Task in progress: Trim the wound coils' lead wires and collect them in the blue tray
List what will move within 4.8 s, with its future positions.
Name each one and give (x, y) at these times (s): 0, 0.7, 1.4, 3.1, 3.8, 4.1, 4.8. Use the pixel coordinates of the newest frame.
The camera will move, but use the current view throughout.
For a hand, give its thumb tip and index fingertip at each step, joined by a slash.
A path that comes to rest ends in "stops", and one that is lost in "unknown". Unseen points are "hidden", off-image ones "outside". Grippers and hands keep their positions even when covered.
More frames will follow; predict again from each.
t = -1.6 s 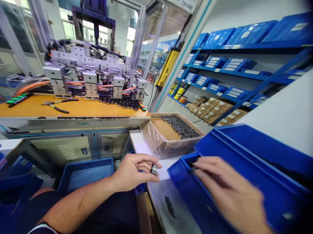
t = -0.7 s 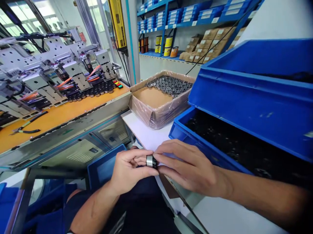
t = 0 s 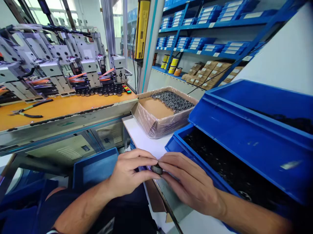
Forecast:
metal stator core: hidden hidden hidden hidden (159, 118) (141, 155) (153, 165)
black plastic end cap: hidden hidden hidden hidden hidden (159, 150) (159, 167)
left hand: (159, 179)/(160, 164) (158, 172)/(156, 155) (158, 171)/(157, 158) (171, 108)/(169, 105) (163, 122)/(162, 116) (146, 167)/(146, 151) (160, 180)/(157, 158)
right hand: (166, 172)/(158, 167) (164, 169)/(157, 162) (164, 166)/(156, 164) unknown

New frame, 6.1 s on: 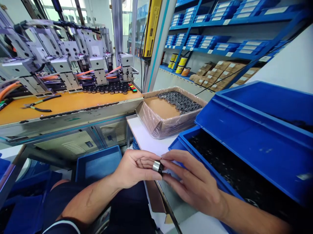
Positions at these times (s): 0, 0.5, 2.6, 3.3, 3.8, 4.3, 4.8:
metal stator core: (156, 166) (157, 168) (142, 155) (151, 164) (153, 164) (152, 165) (156, 164)
black plastic end cap: (161, 168) (162, 170) (139, 154) (148, 164) (150, 164) (149, 165) hidden
left hand: (163, 183)/(161, 160) (162, 185)/(162, 160) (152, 170)/(148, 150) (159, 180)/(156, 158) (160, 182)/(157, 157) (159, 184)/(157, 159) (165, 180)/(157, 156)

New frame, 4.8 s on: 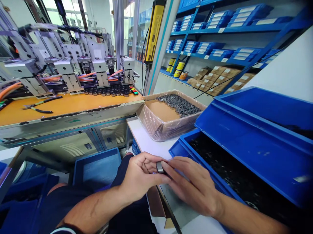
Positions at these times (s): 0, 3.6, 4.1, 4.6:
metal stator core: hidden (153, 130) (140, 167) (157, 172)
left hand: (170, 183)/(161, 159) (157, 135)/(159, 125) (144, 177)/(146, 164) (161, 188)/(161, 166)

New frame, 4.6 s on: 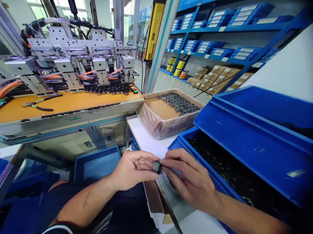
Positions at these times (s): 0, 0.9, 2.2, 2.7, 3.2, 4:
metal stator core: (156, 166) (153, 167) (144, 155) (140, 152) (145, 152) (155, 163)
black plastic end cap: (160, 168) (158, 170) (143, 152) (137, 152) (142, 151) (151, 163)
left hand: (160, 181)/(160, 161) (161, 187)/(157, 162) (149, 165)/(146, 155) (149, 165)/(146, 150) (152, 166)/(149, 148) (164, 179)/(157, 157)
right hand: (167, 166)/(160, 163) (164, 173)/(158, 167) unknown

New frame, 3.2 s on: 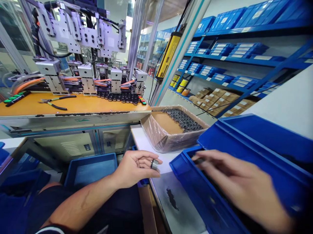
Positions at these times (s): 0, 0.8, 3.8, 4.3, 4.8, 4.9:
metal stator core: (155, 164) (164, 177) hidden hidden hidden hidden
black plastic end cap: (152, 163) (161, 176) hidden hidden hidden hidden
metal stator core: hidden hidden hidden (173, 133) (177, 123) (169, 128)
left hand: (163, 180)/(159, 161) (173, 195)/(167, 171) unknown

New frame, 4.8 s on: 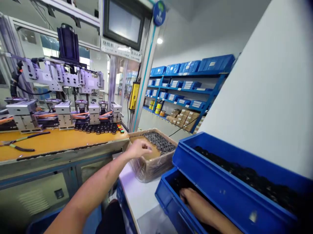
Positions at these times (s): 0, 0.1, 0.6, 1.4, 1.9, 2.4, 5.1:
metal stator core: (149, 149) (141, 156) (116, 194) (134, 209) (132, 217) (132, 221) (120, 204)
black plastic end cap: hidden hidden (135, 203) (137, 210) (136, 220) (136, 223) (118, 203)
left hand: (153, 154)/(152, 152) (145, 160)/(145, 158) (122, 200)/(122, 193) (138, 223)/(137, 200) outside/(137, 208) outside/(137, 211) (126, 221)/(126, 197)
right hand: (187, 205)/(185, 206) (183, 202)/(183, 205) (140, 206)/(137, 207) (138, 216)/(133, 220) (141, 224)/(136, 215) (142, 227)/(137, 217) (167, 189)/(164, 187)

